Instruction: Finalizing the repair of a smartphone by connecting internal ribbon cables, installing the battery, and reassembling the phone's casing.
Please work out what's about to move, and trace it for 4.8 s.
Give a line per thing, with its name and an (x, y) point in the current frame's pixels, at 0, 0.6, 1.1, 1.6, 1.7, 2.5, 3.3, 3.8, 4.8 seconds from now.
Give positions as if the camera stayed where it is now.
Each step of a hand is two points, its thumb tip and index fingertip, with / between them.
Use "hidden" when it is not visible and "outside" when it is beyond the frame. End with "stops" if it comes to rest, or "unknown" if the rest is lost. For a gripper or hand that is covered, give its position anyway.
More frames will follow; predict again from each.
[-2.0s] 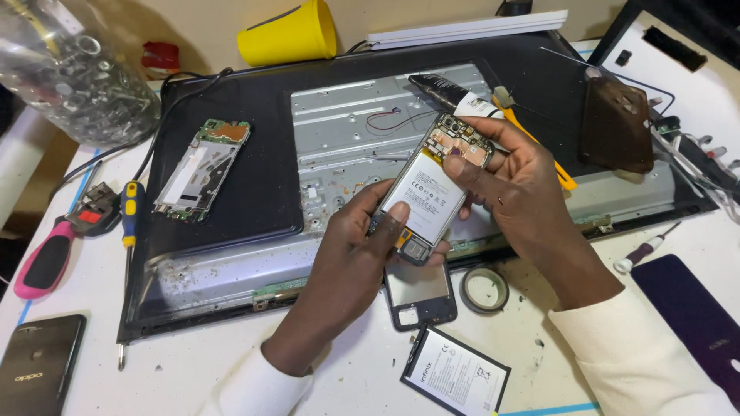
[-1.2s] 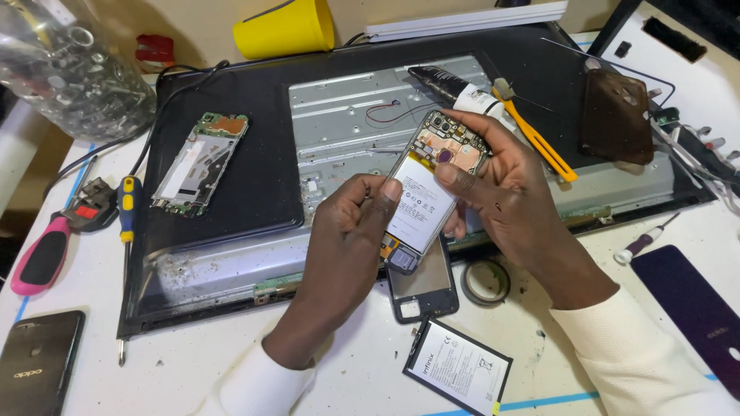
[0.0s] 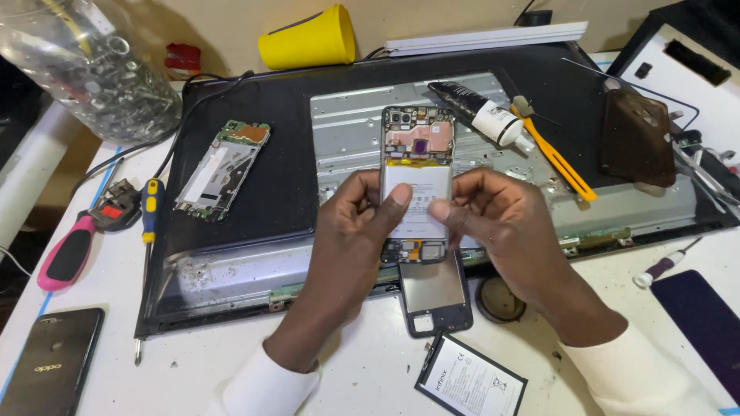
opened smartphone body with white battery: (417, 185) (432, 178) (406, 198) (438, 220) (439, 221) (443, 218) (448, 226) (448, 226) (352, 197)
left hand: (406, 195)/(408, 187) (417, 206)/(423, 190) (379, 181)/(362, 205) (416, 202)/(397, 228) (415, 201)/(396, 228) (423, 207)/(412, 231) (428, 207)/(421, 218) (432, 209)/(431, 220) (322, 155)/(354, 154)
right hand: (436, 209)/(445, 204) (457, 192)/(465, 193) (436, 218)/(449, 216) (472, 194)/(453, 181) (470, 194)/(456, 179) (474, 193)/(464, 192) (471, 198)/(469, 203) (457, 195)/(455, 194) (475, 188)/(454, 193)

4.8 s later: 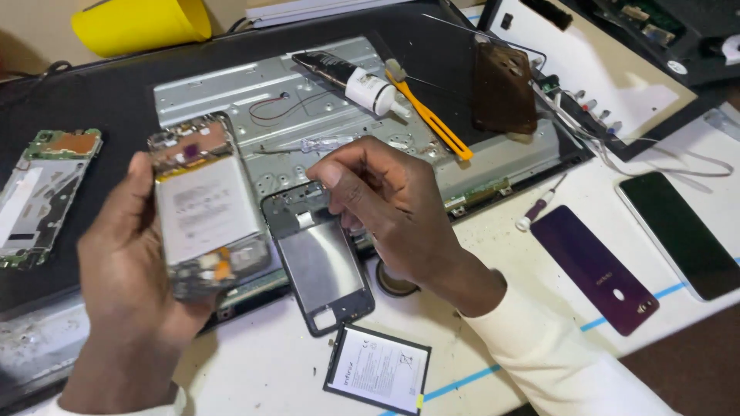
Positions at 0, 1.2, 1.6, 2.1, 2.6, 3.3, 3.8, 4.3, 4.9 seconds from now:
opened smartphone body with white battery: (207, 206) (191, 203) (199, 206) (196, 206) (215, 203) (229, 209) (231, 209) (204, 207) (197, 207)
purple Oppo back cover: (594, 269) (628, 302) (535, 284) hidden hidden (329, 271) (485, 262) (520, 298) (520, 298)
left hand: (147, 163)/(197, 154) (179, 175)/(209, 153) (189, 176)/(220, 157) (179, 168)/(200, 153) (130, 157)/(246, 147) (144, 161)/(253, 148) (139, 162)/(256, 152) (102, 161)/(231, 145) (85, 157)/(219, 140)
right hand: (329, 175)/(316, 182) (687, 357)/(711, 366) (597, 350)/(602, 331) outside unknown

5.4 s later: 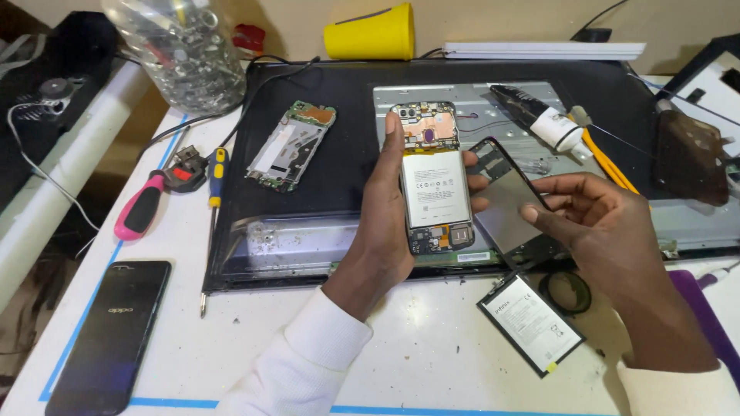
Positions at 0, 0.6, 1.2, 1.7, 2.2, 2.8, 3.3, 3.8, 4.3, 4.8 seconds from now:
opened smartphone body with white battery: (432, 179) (466, 208) (458, 203) (457, 193) (452, 197) (471, 199) (471, 208) (480, 209) (474, 202) (476, 192)
phone midframe with purple rim and silver plate: (515, 206) (548, 195) (518, 197) (519, 203) (528, 194) (505, 201) (506, 198) (499, 199) (486, 196) (491, 190)
Infinix battery with white label: (531, 324) (549, 311) (567, 307) stops
left hand: (392, 122)/(466, 144) (489, 177)/(494, 169) (479, 175)/(490, 171) (460, 145)/(509, 169) (423, 142)/(483, 151) (483, 156)/(487, 182) (493, 166)/(487, 192) (499, 171)/(484, 189) (484, 159)/(455, 150) (469, 171)/(454, 139)
right hand: (526, 212)/(536, 186) (542, 192)/(549, 183) (514, 223)/(526, 191) (549, 227)/(528, 186) (554, 226)/(534, 183) (527, 232)/(499, 179) (522, 231)/(492, 181) (505, 235)/(485, 176) (502, 247)/(486, 179) (501, 250)/(490, 179)

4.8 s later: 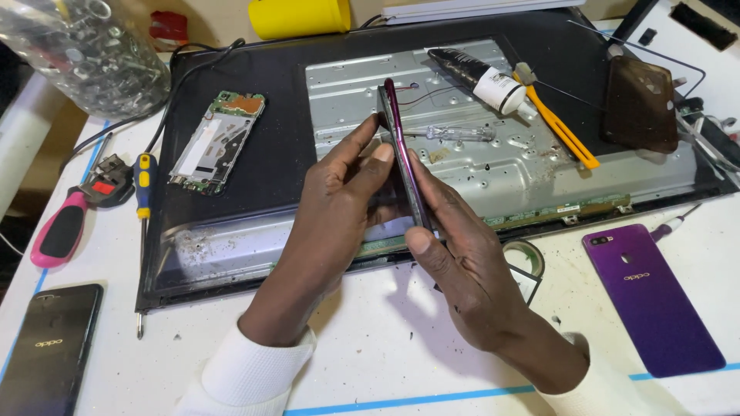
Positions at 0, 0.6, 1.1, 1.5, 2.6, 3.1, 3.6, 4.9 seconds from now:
opened smartphone body with white battery: (399, 171) (408, 172) (394, 159) (397, 169) (385, 159) (451, 174) (464, 187) (440, 211)
phone midframe with purple rim and silver plate: (407, 168) (417, 169) (401, 154) (404, 164) (385, 159) (454, 176) (467, 189) (440, 211)
left hand: (388, 149)/(380, 113) (397, 155)/(382, 120) (403, 143)/(364, 105) (411, 152)/(377, 111) (373, 138)/(402, 123) (457, 186)/(482, 178) (468, 195)/(494, 166) (424, 162)/(441, 186)
right hand: (415, 234)/(410, 155) (420, 235)/(428, 169) (427, 227)/(441, 178) (435, 223)/(450, 204) (431, 234)/(436, 204) (495, 139)/(482, 123) (503, 148)/(495, 141) (487, 152)/(482, 143)

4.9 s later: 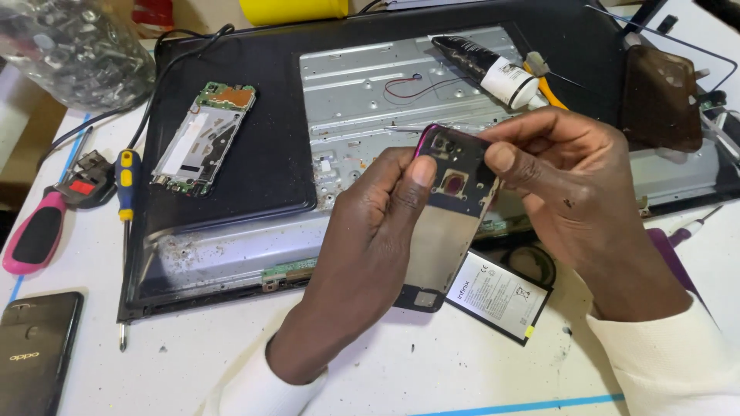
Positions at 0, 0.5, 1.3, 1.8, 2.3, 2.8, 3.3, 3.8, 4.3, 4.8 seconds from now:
opened smartphone body with white battery: (442, 217) (426, 238) (371, 235) (381, 233) (390, 199) (423, 207) (423, 208) (412, 214) (418, 217) (413, 196)
phone midframe with purple rim and silver plate: (442, 217) (426, 238) (371, 235) (381, 233) (390, 199) (426, 204) (435, 196) (429, 192) (433, 196) (431, 175)
left hand: (425, 166)/(444, 191) (412, 155)/(429, 200) (311, 123)/(344, 160) (368, 125)/(359, 154) (324, 113)/(361, 129) (377, 135)/(390, 116) (401, 145)/(401, 133) (400, 145)/(398, 143) (405, 153)/(401, 149) (390, 142)/(406, 125)
right hand: (495, 153)/(489, 142) (471, 164)/(475, 179) (380, 252)/(430, 276) (398, 244)/(445, 273) (425, 198)/(445, 238) (438, 185)/(392, 212) (441, 190)/(392, 229) (434, 184)/(381, 219) (436, 185)/(388, 228) (446, 196)/(435, 182)

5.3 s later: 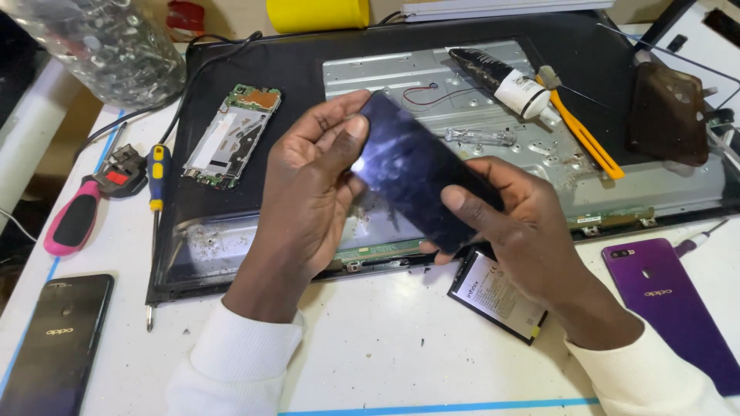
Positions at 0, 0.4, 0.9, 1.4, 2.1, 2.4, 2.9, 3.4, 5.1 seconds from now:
opened smartphone body with white battery: (425, 173) (435, 159) (444, 137) (394, 169) (428, 217) (343, 170) (313, 131) (329, 128) (376, 185)
phone midframe with purple rim and silver plate: (425, 173) (431, 162) (448, 135) (394, 169) (428, 217) (343, 170) (313, 131) (329, 128) (373, 186)
black and white glue tube: (504, 84) (504, 84) (504, 84) (504, 84) (504, 84) (507, 83) (531, 65) (409, 147) (401, 267)
left hand: (365, 123)/(373, 112) (385, 144)/(384, 142) (440, 157)/(431, 139) (447, 182)/(427, 160) (469, 210)/(450, 167) (364, 124)/(336, 112) (312, 95)/(315, 87) (330, 101)/(327, 88) (406, 148)/(401, 142)
right hand: (445, 196)/(439, 184) (433, 227)/(441, 175) (451, 201)/(457, 146) (530, 145)/(513, 142) (547, 125)/(519, 153) (546, 117)/(564, 114) (591, 90)/(592, 106) (485, 159)/(466, 183) (496, 147)/(527, 125)

